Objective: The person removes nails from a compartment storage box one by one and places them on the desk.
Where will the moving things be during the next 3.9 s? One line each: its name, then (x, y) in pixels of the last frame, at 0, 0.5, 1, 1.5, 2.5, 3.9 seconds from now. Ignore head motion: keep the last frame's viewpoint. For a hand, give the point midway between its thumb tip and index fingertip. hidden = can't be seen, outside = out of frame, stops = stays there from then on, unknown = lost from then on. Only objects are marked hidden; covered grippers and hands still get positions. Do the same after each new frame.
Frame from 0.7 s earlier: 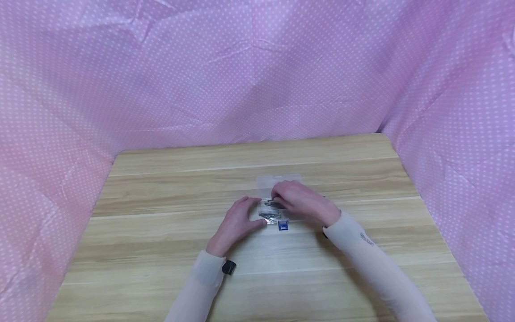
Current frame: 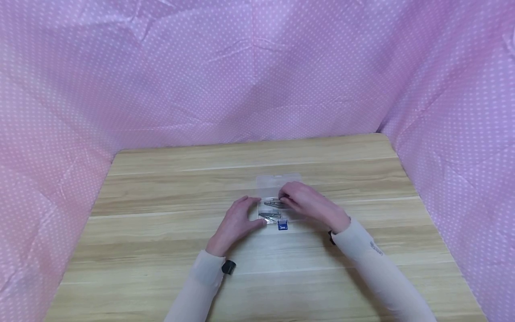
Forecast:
metal nail: (280, 199) (285, 197) (294, 198) (302, 199) (315, 200) (317, 206)
right hand: (280, 201) (286, 200) (295, 200) (302, 200) (315, 202) (319, 209)

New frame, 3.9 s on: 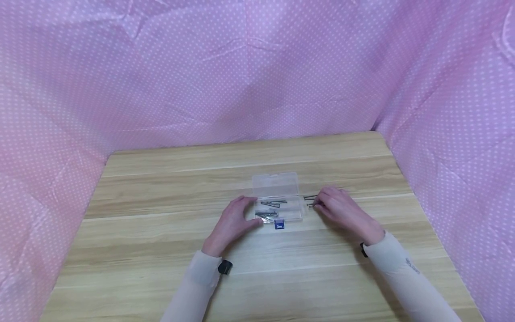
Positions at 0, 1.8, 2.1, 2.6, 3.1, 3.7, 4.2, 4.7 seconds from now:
right hand: (315, 208) (317, 204) (315, 203) (304, 206) (285, 210) (266, 216) (260, 219) (261, 220)

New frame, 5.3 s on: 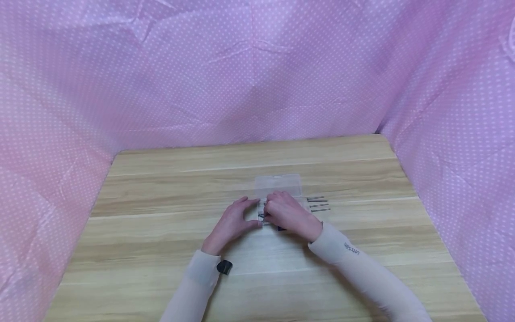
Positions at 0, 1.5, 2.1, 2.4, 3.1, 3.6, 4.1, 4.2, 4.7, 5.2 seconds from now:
metal nail: hidden hidden hidden hidden (278, 211) (289, 209) (300, 208) (302, 208) (310, 208) (319, 210)
right hand: (265, 221) (266, 219) (268, 218) (269, 216) (278, 215) (290, 213) (302, 212) (304, 211) (313, 211) (322, 213)

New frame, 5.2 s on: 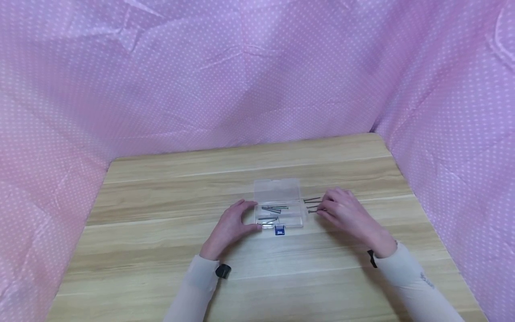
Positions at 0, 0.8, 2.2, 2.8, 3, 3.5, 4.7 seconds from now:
right hand: (318, 215) (322, 217) (318, 216) (320, 206) (317, 205) (303, 211) (266, 223)

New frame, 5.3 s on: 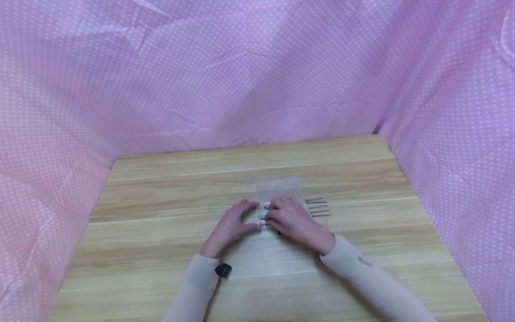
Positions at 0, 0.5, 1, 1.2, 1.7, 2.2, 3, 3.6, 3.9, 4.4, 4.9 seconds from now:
metal nail: hidden hidden hidden hidden hidden hidden hidden (280, 213) (286, 212) (299, 212) (307, 215)
right hand: (264, 224) (264, 225) (264, 226) (265, 226) (265, 226) (264, 225) (268, 221) (279, 217) (286, 215) (298, 215) (308, 217)

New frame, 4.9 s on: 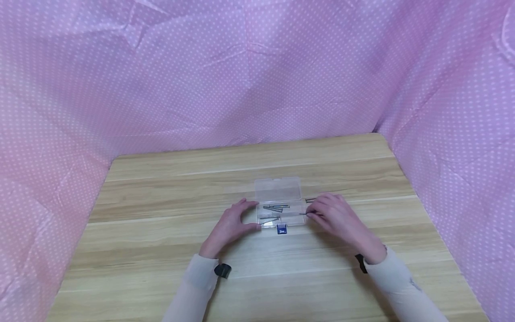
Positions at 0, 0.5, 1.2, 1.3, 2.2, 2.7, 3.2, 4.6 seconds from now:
metal nail: (307, 214) (314, 215) (318, 216) (319, 217) (317, 219) (316, 220) (316, 219) hidden
right hand: (307, 216) (315, 217) (320, 219) (321, 219) (320, 221) (319, 220) (319, 220) (304, 214)

